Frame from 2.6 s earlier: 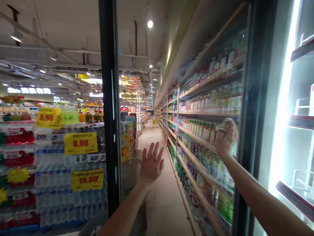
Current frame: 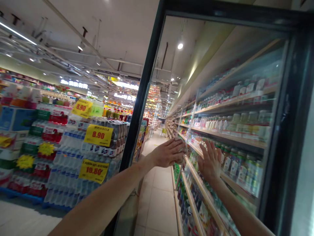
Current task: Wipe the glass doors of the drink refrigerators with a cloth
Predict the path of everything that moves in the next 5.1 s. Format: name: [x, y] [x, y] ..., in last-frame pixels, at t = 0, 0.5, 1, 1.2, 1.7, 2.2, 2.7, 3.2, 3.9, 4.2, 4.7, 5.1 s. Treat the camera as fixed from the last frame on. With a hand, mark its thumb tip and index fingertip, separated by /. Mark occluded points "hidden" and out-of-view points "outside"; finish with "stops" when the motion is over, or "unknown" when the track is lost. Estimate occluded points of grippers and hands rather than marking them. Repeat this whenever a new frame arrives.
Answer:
crumpled off-white cloth: [180, 151] [183, 138] [169, 119] [178, 148] [172, 157] [158, 124] [166, 128] [168, 155] [152, 137] [157, 144] [160, 129] [164, 127]
left hand: [174, 152]/[182, 144] [180, 144]/[187, 137] [174, 132]/[178, 122] [173, 148]/[181, 142] [168, 160]/[177, 154] [160, 139]/[165, 129] [166, 141]/[172, 132] [163, 155]/[172, 148] [151, 147]/[155, 137] [157, 157]/[163, 148] [162, 144]/[168, 134] [166, 143]/[173, 133]

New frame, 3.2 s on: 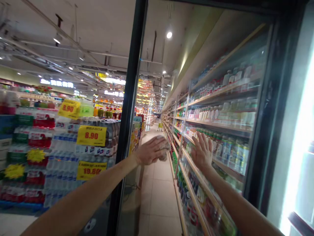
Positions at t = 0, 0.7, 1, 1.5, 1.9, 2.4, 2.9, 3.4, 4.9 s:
crumpled off-white cloth: [162, 147] [145, 132] [151, 138] [152, 123] [156, 121] [168, 140] [175, 149] [178, 164] [219, 131]
left hand: [157, 148]/[166, 141] [145, 142]/[148, 132] [151, 151]/[157, 142] [156, 138]/[160, 128] [159, 136]/[165, 127] [165, 148]/[172, 140] [170, 154]/[179, 146] [176, 166]/[186, 159] [167, 143]/[167, 129]
right hand: [193, 147]/[193, 136] [193, 147]/[193, 136] [193, 147]/[193, 136] [193, 147]/[193, 136] [193, 147]/[193, 136] [193, 147]/[193, 136] [193, 147]/[193, 136] [194, 147]/[195, 136] [217, 136]/[221, 125]

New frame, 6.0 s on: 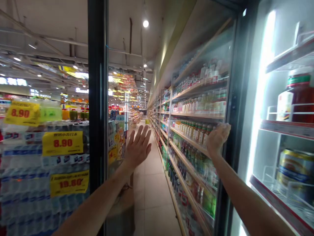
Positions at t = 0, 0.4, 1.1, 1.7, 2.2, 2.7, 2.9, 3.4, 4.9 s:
crumpled off-white cloth: [222, 129] [212, 132] [189, 137] [181, 147] [191, 147] [183, 150] [200, 143] [204, 143] [181, 145]
left hand: [150, 143]/[152, 130] [151, 153]/[155, 141] [152, 156]/[157, 144] [151, 158]/[157, 148] [152, 163]/[157, 152] stops
right hand: [210, 131]/[215, 123] [199, 136]/[203, 127] [181, 146]/[185, 135] [180, 154]/[178, 143] [186, 156]/[185, 146] [181, 158]/[180, 148] [192, 152]/[198, 141] [194, 152]/[198, 143] [181, 151]/[178, 142]

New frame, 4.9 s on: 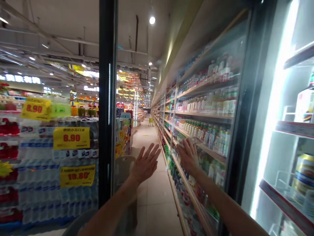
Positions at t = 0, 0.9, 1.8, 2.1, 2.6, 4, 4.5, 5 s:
crumpled off-white cloth: [186, 144] [178, 150] [192, 156] [213, 155] [208, 162] [218, 169] [212, 165] [206, 171]
left hand: [156, 160]/[162, 150] [157, 160]/[161, 149] [153, 173]/[159, 164] [153, 173]/[159, 163] [154, 174]/[159, 163] [158, 177]/[161, 164] stops
right hand: [187, 150]/[184, 141] [180, 156]/[175, 149] [189, 162]/[190, 151] [200, 158]/[208, 149] [196, 166]/[202, 157] [208, 170]/[218, 163] [204, 167]/[213, 159] [198, 176]/[205, 167]

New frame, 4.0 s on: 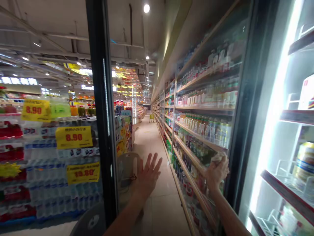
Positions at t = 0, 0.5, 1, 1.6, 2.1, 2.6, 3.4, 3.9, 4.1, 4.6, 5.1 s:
crumpled off-white cloth: [219, 160] [212, 156] [206, 163] [166, 177] [154, 186] [150, 183] [150, 179] [161, 150] [201, 113] [200, 109] [209, 99]
left hand: [160, 171]/[162, 158] [160, 170]/[162, 158] [161, 170]/[162, 158] [142, 181]/[143, 168] [132, 181]/[130, 168] [129, 184]/[130, 170] [137, 175]/[130, 160] [142, 160]/[138, 146] [148, 145]/[144, 132] [145, 145]/[143, 132] [152, 116]/[147, 97]
right hand: [209, 162]/[219, 154] [205, 159]/[213, 151] [198, 167]/[206, 159] [172, 182]/[163, 178] [161, 181]/[151, 180] [156, 177]/[146, 177] [158, 172]/[148, 172] [163, 154]/[154, 150] [198, 122]/[200, 111] [198, 117]/[196, 105] [206, 108]/[206, 96]

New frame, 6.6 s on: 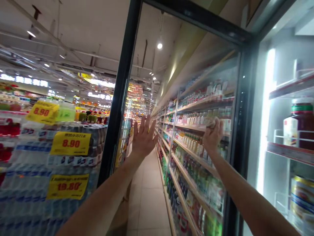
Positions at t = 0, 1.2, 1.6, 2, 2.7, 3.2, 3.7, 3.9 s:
crumpled off-white cloth: [213, 125] [181, 140] [202, 139] [217, 140] [173, 134] [159, 116] [161, 119] [156, 115]
left hand: [157, 134]/[156, 120] [155, 134]/[157, 122] [154, 135]/[159, 123] [154, 135]/[158, 124] [154, 135]/[158, 125] [158, 123]/[161, 116] [162, 126]/[167, 120] [159, 123]/[160, 115]
right hand: [203, 130]/[209, 119] [185, 145]/[181, 136] [200, 146]/[205, 135] [212, 145]/[221, 137] [173, 141]/[176, 128] [182, 138]/[188, 126] [183, 141]/[185, 130] [183, 141]/[185, 129]

